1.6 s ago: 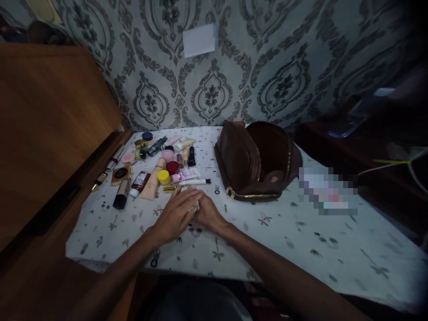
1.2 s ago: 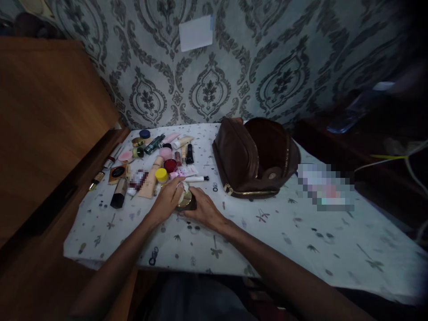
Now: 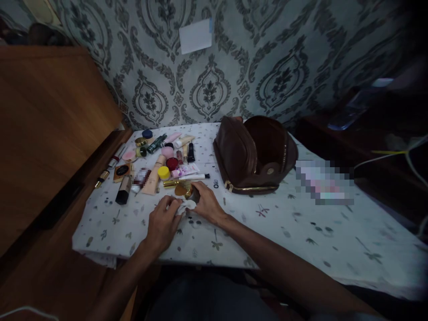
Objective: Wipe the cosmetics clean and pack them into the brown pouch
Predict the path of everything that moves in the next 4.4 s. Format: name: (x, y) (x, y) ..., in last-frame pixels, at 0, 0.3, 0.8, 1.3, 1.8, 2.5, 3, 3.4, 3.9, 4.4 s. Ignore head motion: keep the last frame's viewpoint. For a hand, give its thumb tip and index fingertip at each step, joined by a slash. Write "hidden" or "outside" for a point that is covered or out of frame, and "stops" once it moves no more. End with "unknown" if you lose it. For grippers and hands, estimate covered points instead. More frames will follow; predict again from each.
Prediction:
white wipe: (186, 206) (194, 199) (172, 190) (174, 196) (183, 200) (174, 196) (186, 197) (173, 192) (179, 201) (172, 198)
left hand: (179, 208)/(184, 203) (187, 200)/(193, 194) (172, 184)/(173, 192) (173, 193)/(178, 187) (177, 204)/(185, 192) (168, 196)/(178, 187) (179, 206)/(191, 198) (173, 192)/(180, 185) (183, 201)/(185, 196) (178, 196)/(175, 192)
right hand: (185, 203)/(185, 185) (185, 205)/(181, 189) (181, 208)/(182, 185) (182, 206)/(180, 186) (185, 201)/(184, 186) (189, 204)/(185, 186) (191, 191)/(192, 185) (190, 196)/(187, 187) (190, 194)/(193, 178) (188, 198)/(192, 179)

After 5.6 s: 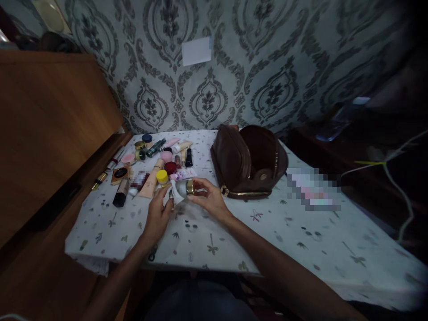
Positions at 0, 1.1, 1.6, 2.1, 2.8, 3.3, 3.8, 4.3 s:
frosted jar with gold lid: (185, 187) (253, 145) hidden hidden hidden hidden hidden hidden
white wipe: (173, 193) (224, 211) (224, 215) (224, 215) (181, 183) (144, 158) hidden hidden
left hand: (170, 199)/(173, 185) (212, 210)/(231, 204) (211, 211)/(228, 207) (210, 210)/(227, 206) (172, 179)/(182, 175) (137, 149)/(138, 149) unknown
right hand: (187, 198)/(190, 182) (255, 153)/(253, 148) unknown

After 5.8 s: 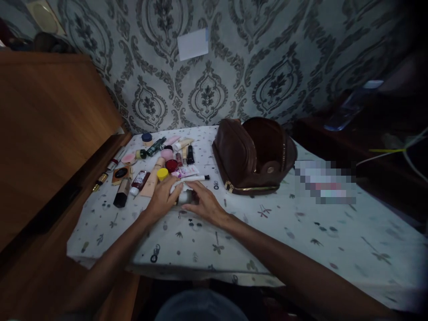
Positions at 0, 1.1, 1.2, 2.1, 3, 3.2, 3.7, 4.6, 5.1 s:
white wipe: (178, 188) (179, 191) (180, 190) (186, 193) (181, 195) (182, 196) (195, 205) (174, 191) (177, 193)
left hand: (181, 184)/(182, 188) (179, 188)/(184, 183) (180, 190)/(184, 183) (187, 200)/(190, 181) (186, 199)/(182, 194) (185, 199)/(182, 199) (194, 207)/(188, 199) (174, 186)/(179, 186) (178, 193)/(183, 184)
right hand: (180, 206)/(180, 184) (183, 203)/(184, 182) (183, 202)/(185, 182) (185, 205)/(185, 182) (185, 203)/(187, 182) (186, 202)/(188, 182) (188, 202)/(186, 182) (183, 208)/(187, 172) (184, 203)/(188, 183)

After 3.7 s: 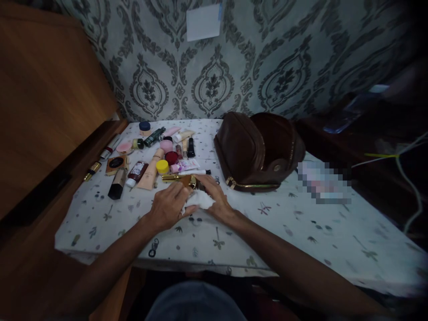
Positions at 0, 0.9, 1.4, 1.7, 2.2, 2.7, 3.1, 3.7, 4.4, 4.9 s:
white wipe: (199, 201) (176, 185) (178, 187) (181, 188) (181, 189) (181, 187) (189, 188) (177, 191) (181, 193) (178, 184)
left hand: (198, 202)/(190, 194) (176, 180)/(181, 180) (180, 187)/(185, 177) (178, 194)/(191, 180) (177, 194)/(191, 179) (179, 191)/(189, 175) (182, 198)/(197, 183) (189, 202)/(191, 178) (187, 196)/(189, 190) (185, 188)/(180, 184)
right hand: (190, 197)/(189, 176) (184, 203)/(190, 166) (185, 197)/(190, 176) (186, 196)/(191, 177) (187, 196)/(189, 179) (191, 189)/(192, 176) (194, 186)/(194, 175) (198, 197)/(191, 177) (195, 191)/(197, 169) (194, 190)/(194, 173)

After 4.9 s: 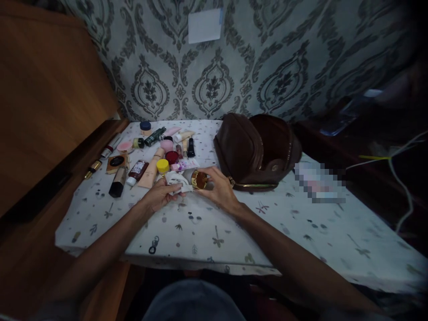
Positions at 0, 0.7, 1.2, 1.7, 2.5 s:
frosted jar with gold lid: (195, 179) (187, 186) (191, 182) (196, 178) (199, 177)
white wipe: (178, 183) (168, 178) (169, 179) (172, 178) (187, 191)
left hand: (185, 186)/(180, 182) (178, 174)/(175, 176) (177, 174)/(175, 177) (182, 179)/(176, 183) (187, 195)/(191, 178)
right hand: (194, 189)/(194, 172) (191, 195)/(191, 176) (194, 189)/(194, 174) (201, 178)/(199, 172) (203, 176)/(200, 174)

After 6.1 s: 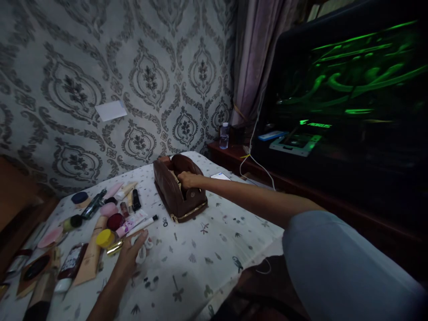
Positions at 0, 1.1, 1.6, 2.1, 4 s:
white wipe: (143, 251) (138, 249) (135, 241) (57, 220) hidden
left hand: (149, 232)/(147, 242) (148, 228)/(149, 240) (142, 229)/(145, 240) (64, 216)/(69, 207) unknown

